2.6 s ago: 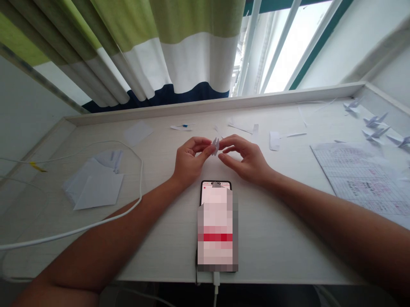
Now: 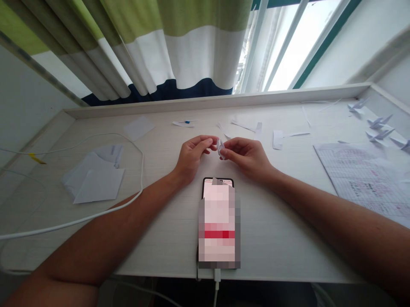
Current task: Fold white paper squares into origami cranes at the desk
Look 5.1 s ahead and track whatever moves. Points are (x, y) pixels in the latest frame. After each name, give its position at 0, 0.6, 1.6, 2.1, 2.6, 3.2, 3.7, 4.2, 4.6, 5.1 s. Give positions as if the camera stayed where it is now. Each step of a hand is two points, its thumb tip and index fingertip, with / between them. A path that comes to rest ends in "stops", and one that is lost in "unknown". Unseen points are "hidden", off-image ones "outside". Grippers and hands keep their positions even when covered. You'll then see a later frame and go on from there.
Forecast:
left hand: (214, 138)/(218, 140) (219, 147)/(219, 145) (219, 148)/(221, 141) (218, 148)/(214, 145) (218, 149)/(220, 134) (218, 149)/(217, 147) (221, 150)/(220, 149) (220, 149)/(213, 141) (219, 148)/(213, 140) (215, 147)/(213, 142)

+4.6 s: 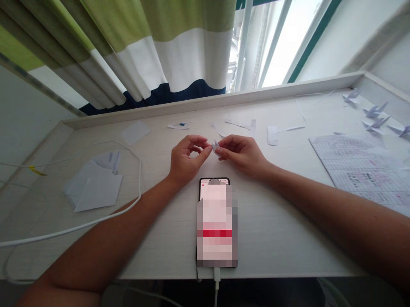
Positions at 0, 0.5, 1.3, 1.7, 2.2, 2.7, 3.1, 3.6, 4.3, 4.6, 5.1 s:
left hand: (213, 148)/(206, 141) (209, 147)/(207, 142) (213, 145)/(205, 138) (213, 148)/(206, 138) (211, 148)/(210, 144) (214, 148)/(211, 147) (213, 146)/(212, 148) (215, 146)/(210, 151) stops

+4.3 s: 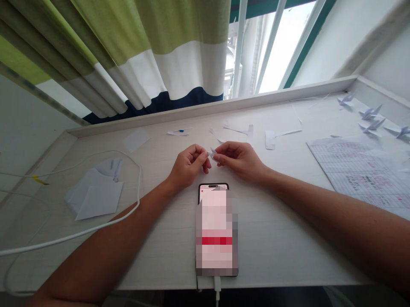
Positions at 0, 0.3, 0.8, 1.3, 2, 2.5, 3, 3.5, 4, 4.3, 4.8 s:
left hand: (210, 152)/(207, 158) (208, 148)/(209, 155) (211, 152)/(207, 157) (212, 153)/(210, 155) (204, 146)/(206, 153) (208, 149)/(207, 156) (208, 151)/(210, 161) (209, 152)/(207, 156) (205, 147)/(208, 156) (210, 151)/(208, 156) (206, 148)/(208, 153)

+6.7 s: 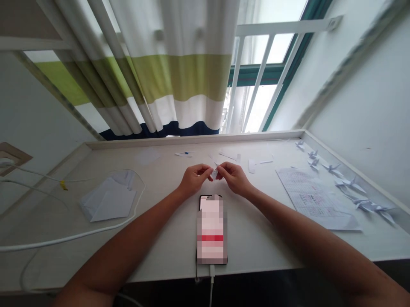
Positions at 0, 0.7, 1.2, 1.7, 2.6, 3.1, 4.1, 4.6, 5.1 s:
small white origami crane: (215, 172) (312, 186) (405, 235) (401, 238) hidden hidden hidden hidden hidden
white paper square: (113, 205) (113, 205) (113, 205) (113, 205) (113, 205) (104, 197) (168, 171) (207, 170) (208, 172)
left hand: (214, 169)/(213, 172) (318, 187)/(305, 186) (397, 231)/(386, 230) (397, 235)/(385, 236) (119, 199)/(109, 185) (104, 224)/(101, 210) (159, 184)/(159, 180) (204, 173)/(201, 166) (204, 175)/(205, 168)
right hand: (216, 166)/(217, 173) (320, 194)/(311, 179) outside/(404, 236) (409, 236)/(394, 232) (192, 191)/(190, 189) (112, 218)/(118, 215) (166, 189)/(163, 160) (204, 195)/(206, 169) (204, 198)/(205, 169)

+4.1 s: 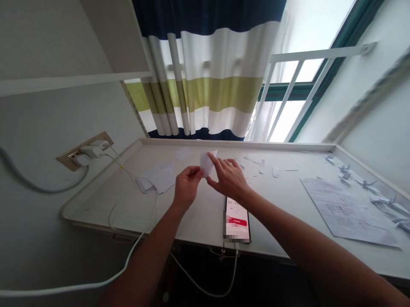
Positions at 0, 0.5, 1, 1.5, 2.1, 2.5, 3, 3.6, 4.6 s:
white paper square: (208, 163) (232, 171) (234, 174) (236, 178) (237, 171) (235, 172) (234, 164) (238, 169) (239, 169)
left hand: (203, 170)/(201, 169) (232, 171)/(229, 165) (232, 173)/(233, 167) (235, 175)/(236, 173) (232, 170)/(230, 161) (235, 169)/(231, 170) (235, 167)/(230, 164) (236, 167)/(234, 171) (236, 173)/(233, 163)
right hand: (206, 176)/(206, 154) (230, 190)/(233, 169) (231, 192)/(233, 169) (231, 189)/(233, 170) (243, 170)/(241, 172) (244, 170)/(243, 170) (245, 170)/(245, 168) (246, 169)/(244, 166) (250, 167)/(251, 160)

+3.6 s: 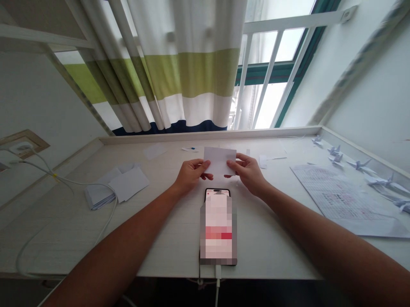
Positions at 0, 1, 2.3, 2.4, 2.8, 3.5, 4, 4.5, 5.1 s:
white paper square: (220, 162) (221, 162) (220, 166) (218, 167) (217, 167) (217, 166) (217, 167) (218, 169) (218, 172)
left hand: (213, 160)/(213, 165) (214, 166)/(209, 154) (212, 162)/(211, 154) (213, 163)/(212, 154) (212, 163)/(209, 155) (210, 161)/(208, 155) (210, 161)/(209, 160) (211, 162)/(208, 162) (204, 153)/(208, 164)
right hand: (225, 160)/(225, 157) (229, 157)/(232, 148) (226, 160)/(227, 155) (226, 161)/(226, 155) (224, 162)/(226, 157) (225, 161)/(227, 157) (225, 161)/(225, 160) (224, 160)/(226, 160) (226, 160)/(228, 161)

